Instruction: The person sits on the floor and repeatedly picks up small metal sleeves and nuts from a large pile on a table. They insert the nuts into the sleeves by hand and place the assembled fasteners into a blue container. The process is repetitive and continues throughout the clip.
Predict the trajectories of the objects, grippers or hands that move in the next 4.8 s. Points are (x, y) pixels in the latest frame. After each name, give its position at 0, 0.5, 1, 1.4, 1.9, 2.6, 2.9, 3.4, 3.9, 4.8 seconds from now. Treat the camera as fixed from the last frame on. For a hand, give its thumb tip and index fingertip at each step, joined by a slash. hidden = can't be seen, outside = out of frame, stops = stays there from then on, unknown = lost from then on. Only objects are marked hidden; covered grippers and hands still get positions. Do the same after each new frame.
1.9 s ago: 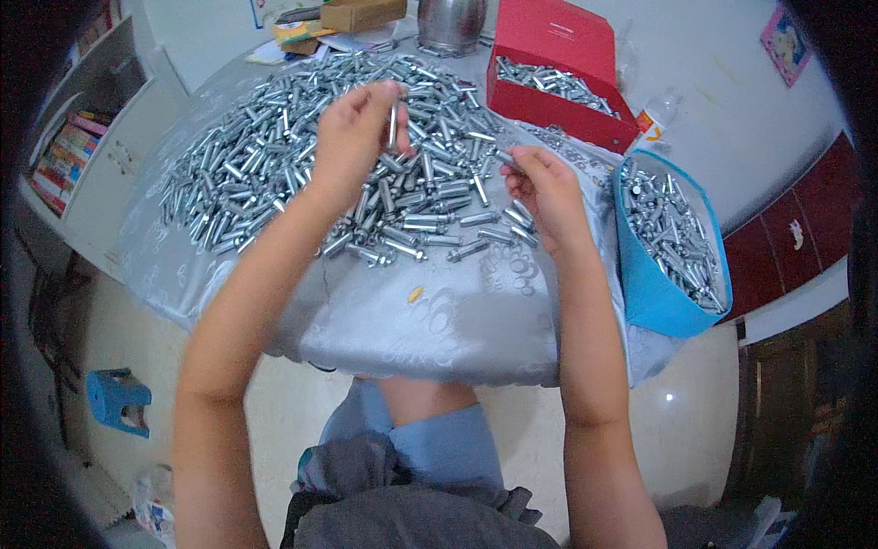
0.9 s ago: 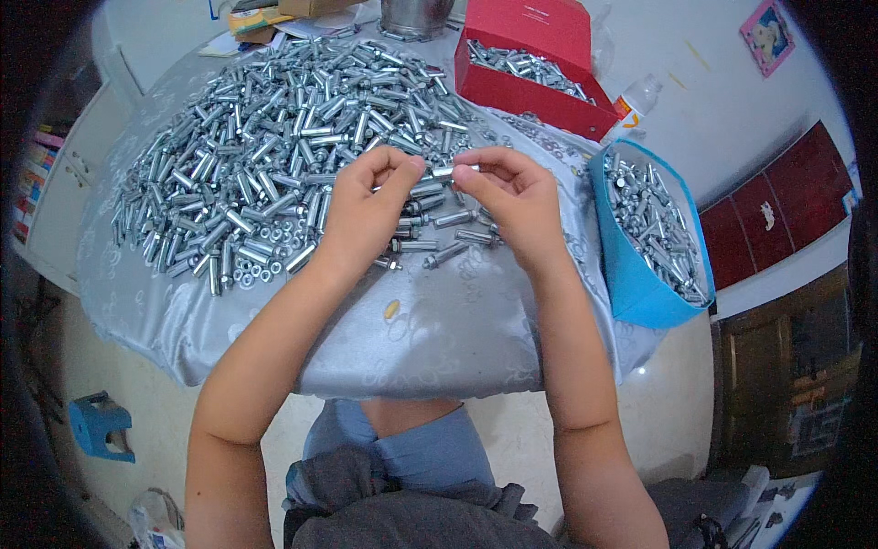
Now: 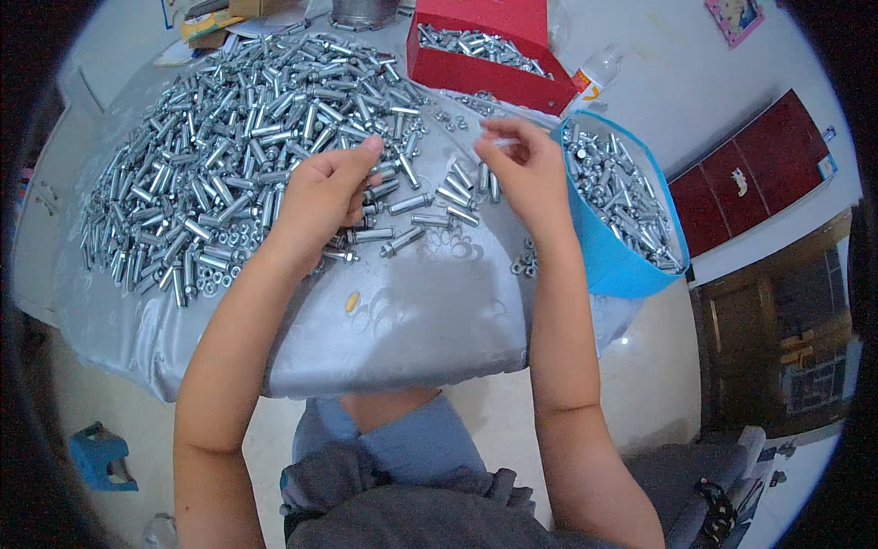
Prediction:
small metal washer: hidden hidden hidden hidden hidden hidden hidden hidden (438, 110) (410, 100)
left hand: (378, 141)/(375, 182) (398, 162)/(389, 204) (389, 157)/(382, 196) (387, 152)/(380, 191) (385, 148)/(382, 187) (399, 155)/(401, 189) (397, 150)/(400, 184) (402, 155)/(403, 186) (401, 155)/(398, 190) (371, 135)/(377, 168)
right hand: (479, 153)/(484, 130) (545, 238)/(534, 226) (523, 184)/(513, 173) (471, 119)/(466, 111) (468, 114)/(462, 105) (442, 110)/(449, 103) (443, 107)/(452, 104) (448, 109)/(453, 107) (438, 114)/(445, 109) (418, 101)/(411, 98)

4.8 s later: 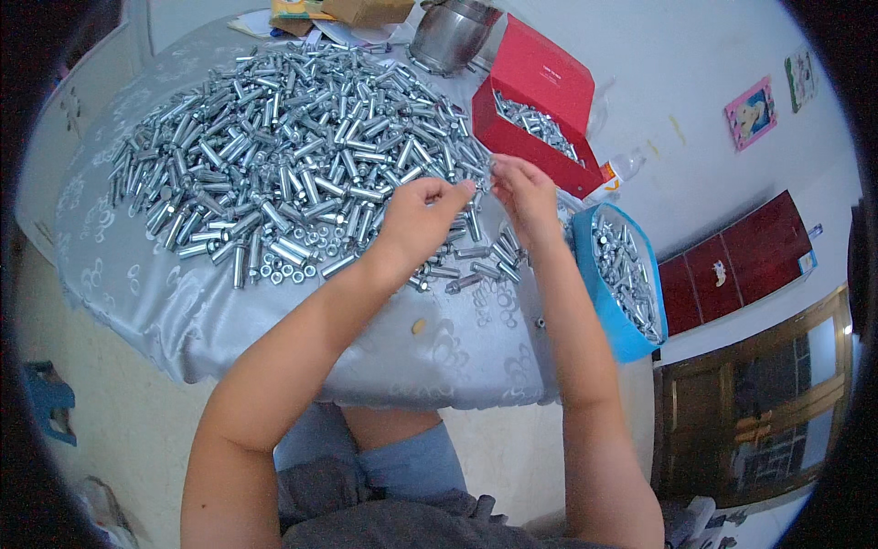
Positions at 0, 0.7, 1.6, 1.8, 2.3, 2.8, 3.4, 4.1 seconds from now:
small metal washer: (490, 163) (477, 218) (473, 218) (471, 214) (474, 217) (479, 220) (475, 222) (467, 219)
right hand: (497, 167)/(490, 162) (485, 219)/(474, 203) (485, 222)/(478, 212) (480, 225)/(476, 214) (484, 227)/(484, 215) (491, 225)/(487, 217) (491, 229)/(483, 219) (515, 211)/(513, 207)

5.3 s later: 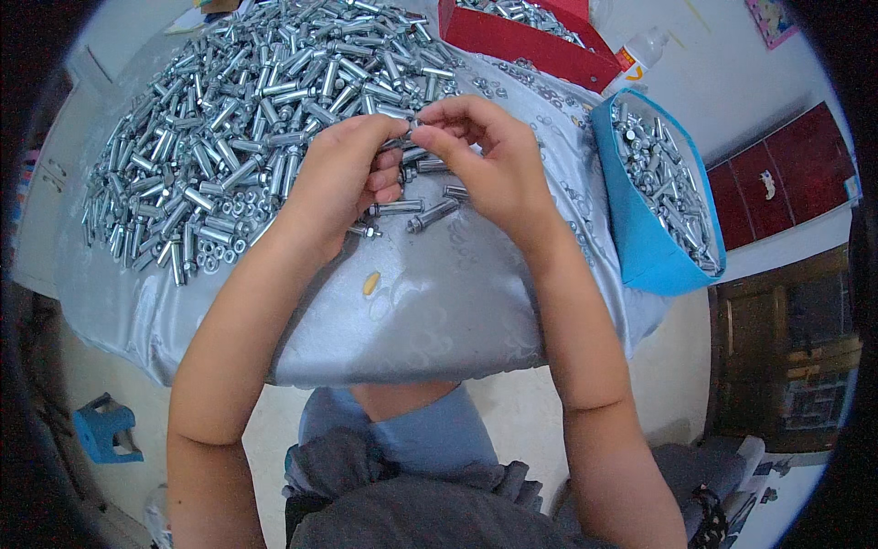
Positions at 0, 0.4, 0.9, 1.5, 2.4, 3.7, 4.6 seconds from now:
small metal washer: (406, 135) (404, 135) (402, 143) (409, 153) hidden hidden hidden
hex nut: (414, 129) (411, 133) (410, 143) (416, 152) (419, 144) hidden hidden
left hand: (400, 122)/(400, 141) (390, 119)/(394, 135) (385, 110)/(394, 123) (392, 115)/(401, 132) (394, 110)/(400, 121) (366, 86)/(394, 114) (185, 123)/(197, 113)
right hand: (419, 138)/(424, 121) (420, 147)/(416, 123) (425, 156)/(430, 131) (423, 175)/(429, 144) (418, 151)/(427, 162) (505, 137)/(514, 133) (497, 149)/(504, 144)

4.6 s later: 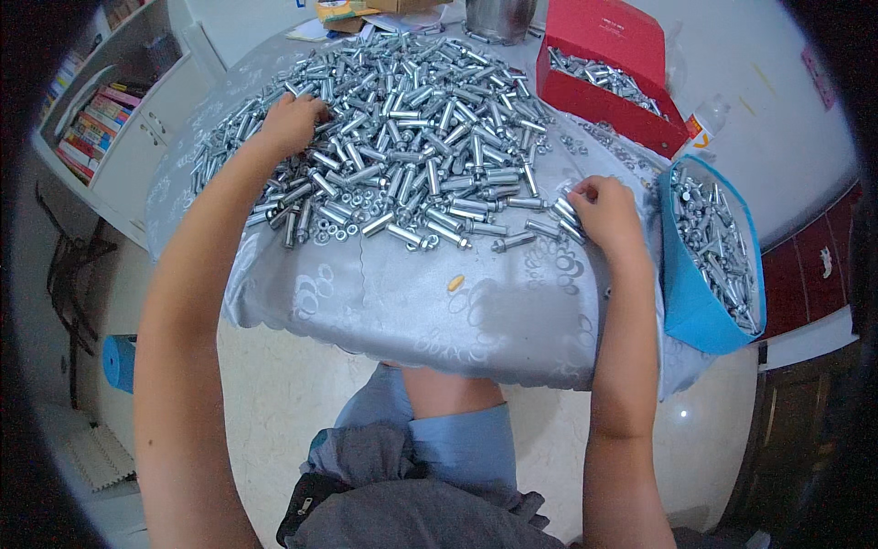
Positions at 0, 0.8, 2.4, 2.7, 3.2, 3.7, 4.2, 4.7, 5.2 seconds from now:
steel bolt: hidden hidden hidden hidden (341, 84) (492, 158) (492, 155) (488, 171) (486, 173)
metal sleeve: hidden hidden hidden hidden hidden (550, 163) (532, 168) (537, 175) (527, 177)
left hand: (311, 121)/(323, 116) (328, 107)/(331, 98) (324, 93)/(328, 88) (323, 87)/(326, 78) (341, 68)/(346, 77) (506, 154)/(510, 166) (514, 158)/(511, 164) (522, 173)/(517, 173) (516, 167)/(513, 172)
right hand: (575, 199)/(581, 196) (575, 201)/(582, 198) (573, 202)/(582, 197) (573, 200)/(583, 199) (571, 199)/(579, 201) (553, 166)/(543, 155) (540, 176)/(532, 156) (539, 176)/(529, 166) (536, 180)/(527, 167)

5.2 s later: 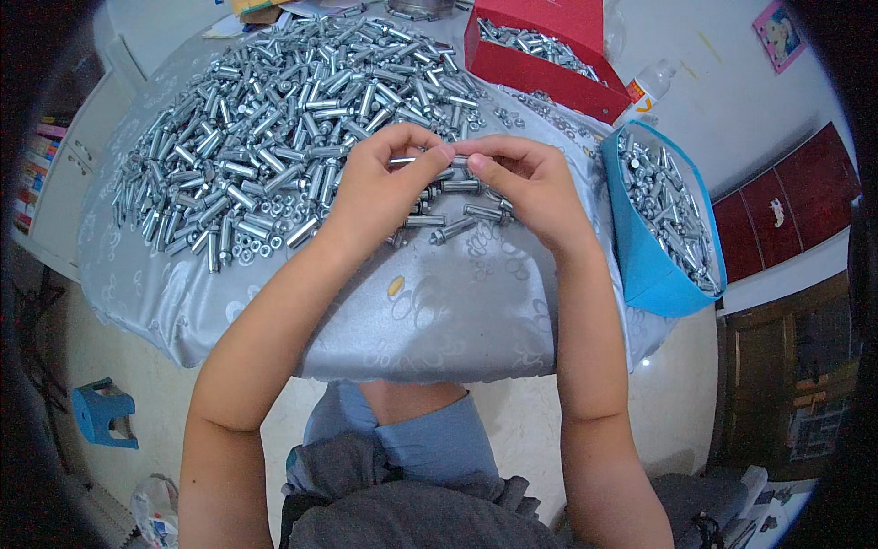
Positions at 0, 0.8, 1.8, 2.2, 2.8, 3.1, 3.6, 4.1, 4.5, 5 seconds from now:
handful of hex nuts: hidden (574, 263) (574, 263) (574, 263) (578, 252) (570, 249) (571, 246) (571, 246) (562, 235) (559, 233)
left hand: (448, 150)/(444, 155) (445, 134)/(454, 164) (444, 139)/(439, 172) (441, 144)/(442, 167) (446, 145)/(441, 174) (444, 144)/(437, 177) (451, 148)/(450, 171) (448, 147)/(441, 176) stops
right hand: (472, 162)/(460, 148) (547, 127)/(557, 110) (541, 155)/(562, 142) (627, 193)/(624, 173) (557, 249)/(587, 222) (566, 228)/(581, 231) (555, 146)/(572, 161) (561, 287)/(596, 271) (551, 246)/(573, 233) (529, 198)/(549, 199)

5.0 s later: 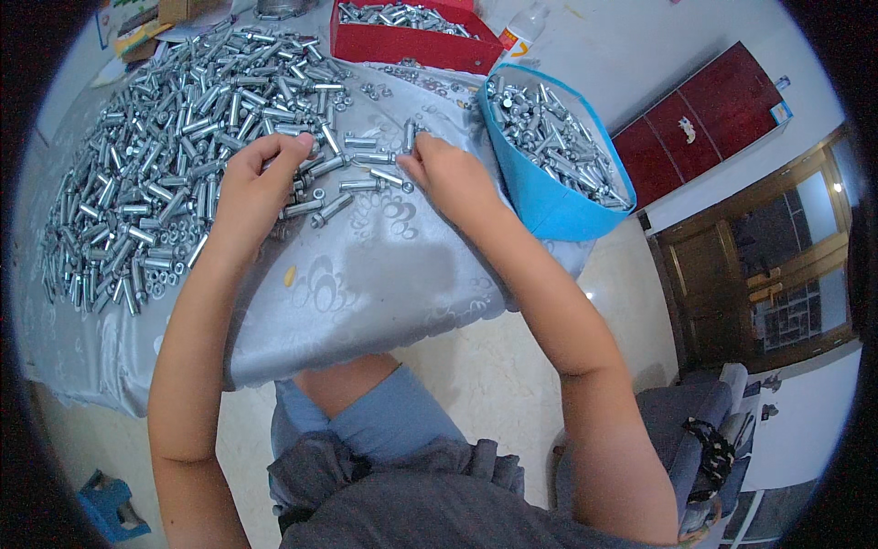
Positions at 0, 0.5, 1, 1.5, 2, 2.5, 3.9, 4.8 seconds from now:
small metal washer: hidden hidden hidden (429, 181) (322, 139) (313, 144) (300, 145) (306, 147)
right hand: (404, 161)/(425, 158) (440, 134)/(448, 121) (438, 187)/(440, 180) (433, 186)/(439, 180) (331, 144)/(326, 136) (320, 152)/(317, 140) (446, 83)/(447, 81) (419, 122)/(425, 118)

